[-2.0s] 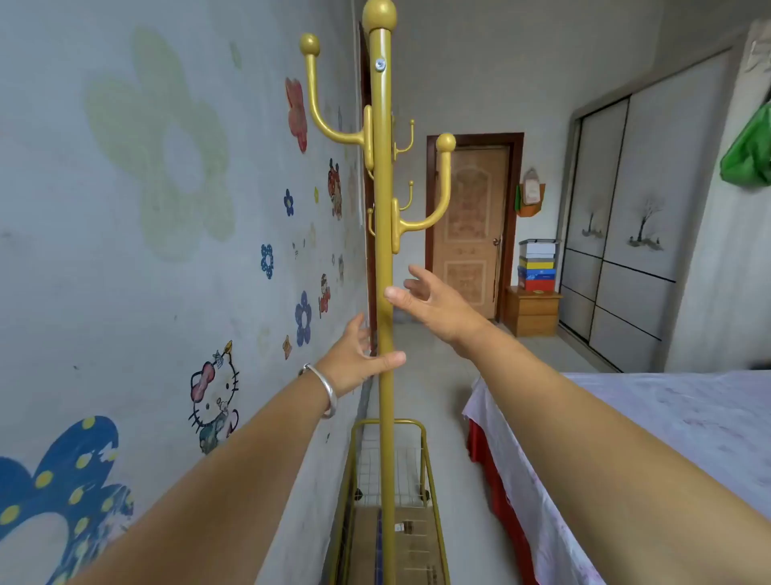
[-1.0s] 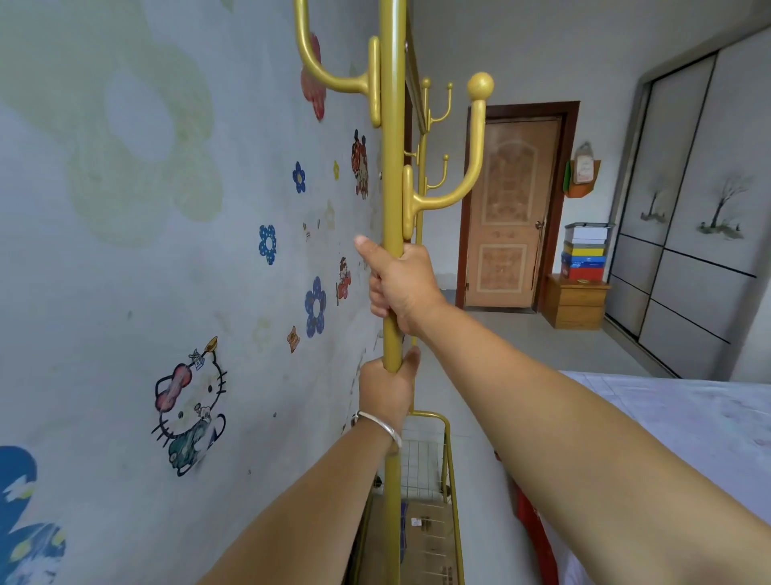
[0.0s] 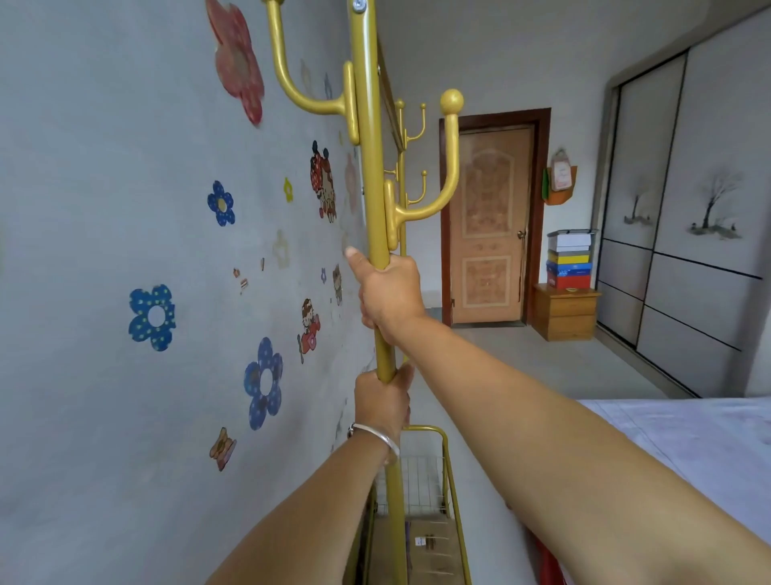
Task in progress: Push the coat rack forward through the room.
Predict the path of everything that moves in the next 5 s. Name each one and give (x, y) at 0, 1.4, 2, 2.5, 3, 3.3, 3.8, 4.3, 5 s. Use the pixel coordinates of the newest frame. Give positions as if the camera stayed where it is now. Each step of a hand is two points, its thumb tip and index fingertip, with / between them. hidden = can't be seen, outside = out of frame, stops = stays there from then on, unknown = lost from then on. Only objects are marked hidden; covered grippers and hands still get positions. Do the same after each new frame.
golden coat rack: (384, 350) (462, 260) (458, 246) (462, 238) (463, 230) (470, 227) (471, 223) (471, 220) (464, 217)
left hand: (403, 375)/(402, 385) (467, 273)/(466, 277) (464, 255)/(463, 261) (468, 247)/(468, 250) (469, 237)/(468, 238) (475, 233)/(474, 235) (476, 229)/(474, 231) (476, 226)/(474, 228) (468, 222)/(467, 224)
right hand: (350, 248)/(378, 272) (447, 216)/(458, 225) (447, 211)/(457, 217) (454, 209)/(461, 214) (455, 206)/(461, 209) (463, 204)/(468, 208) (465, 202)/(469, 206) (466, 201)/(470, 204) (460, 200)/(463, 203)

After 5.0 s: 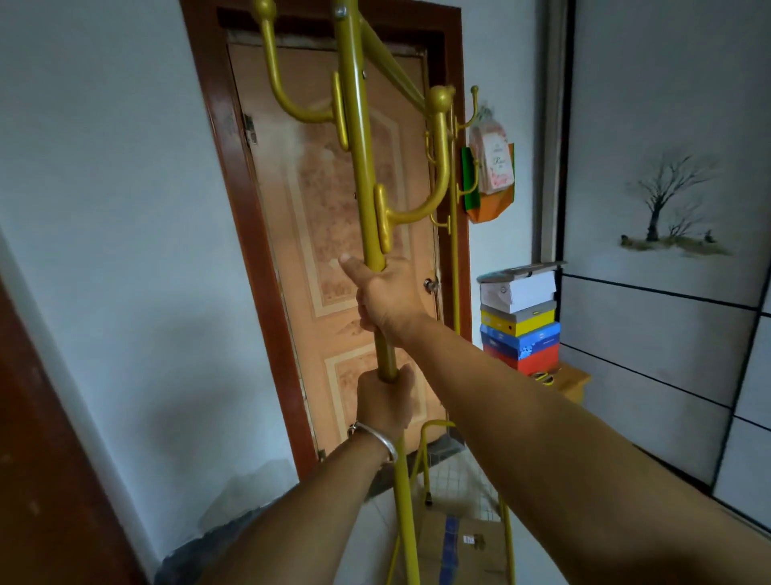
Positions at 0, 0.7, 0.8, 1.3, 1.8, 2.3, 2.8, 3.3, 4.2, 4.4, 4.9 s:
golden coat rack: (385, 352) (324, 308) (305, 308) (316, 308) (291, 319) (228, 315) (156, 318) (124, 313) (78, 313) (70, 312) (64, 313)
left hand: (406, 368)/(408, 387) (346, 326)/(337, 336) (332, 323)/(318, 333) (343, 340)/(337, 344) (316, 339)/(315, 352) (252, 336)/(249, 350) (180, 338)/(180, 349) (148, 333)/(145, 341) (102, 334)/(98, 334) (95, 334)/(89, 332) (90, 336)/(84, 332)
right hand: (343, 255)/(368, 277) (292, 240)/(309, 259) (272, 245)/(290, 262) (291, 282)/(287, 280) (263, 293)/(274, 303) (199, 291)/(212, 300) (127, 292)/(143, 301) (97, 293)/(113, 299) (50, 292)/(65, 296) (43, 292)/(58, 296) (34, 292)/(55, 298)

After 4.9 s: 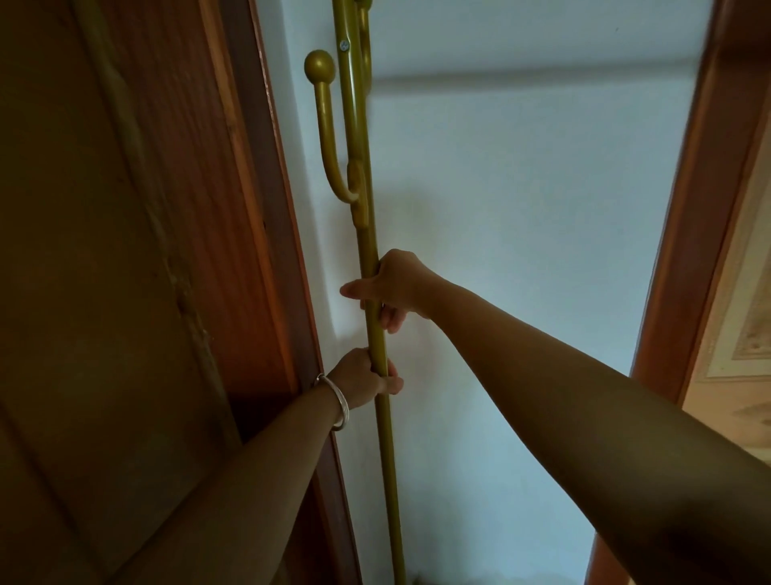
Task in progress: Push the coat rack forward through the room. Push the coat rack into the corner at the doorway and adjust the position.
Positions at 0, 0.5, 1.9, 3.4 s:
golden coat rack: (376, 335) (378, 353) outside outside
left hand: (403, 383)/(398, 377) (424, 404)/(366, 377) outside outside
right hand: (342, 290)/(365, 303) (480, 341)/(477, 337) outside outside

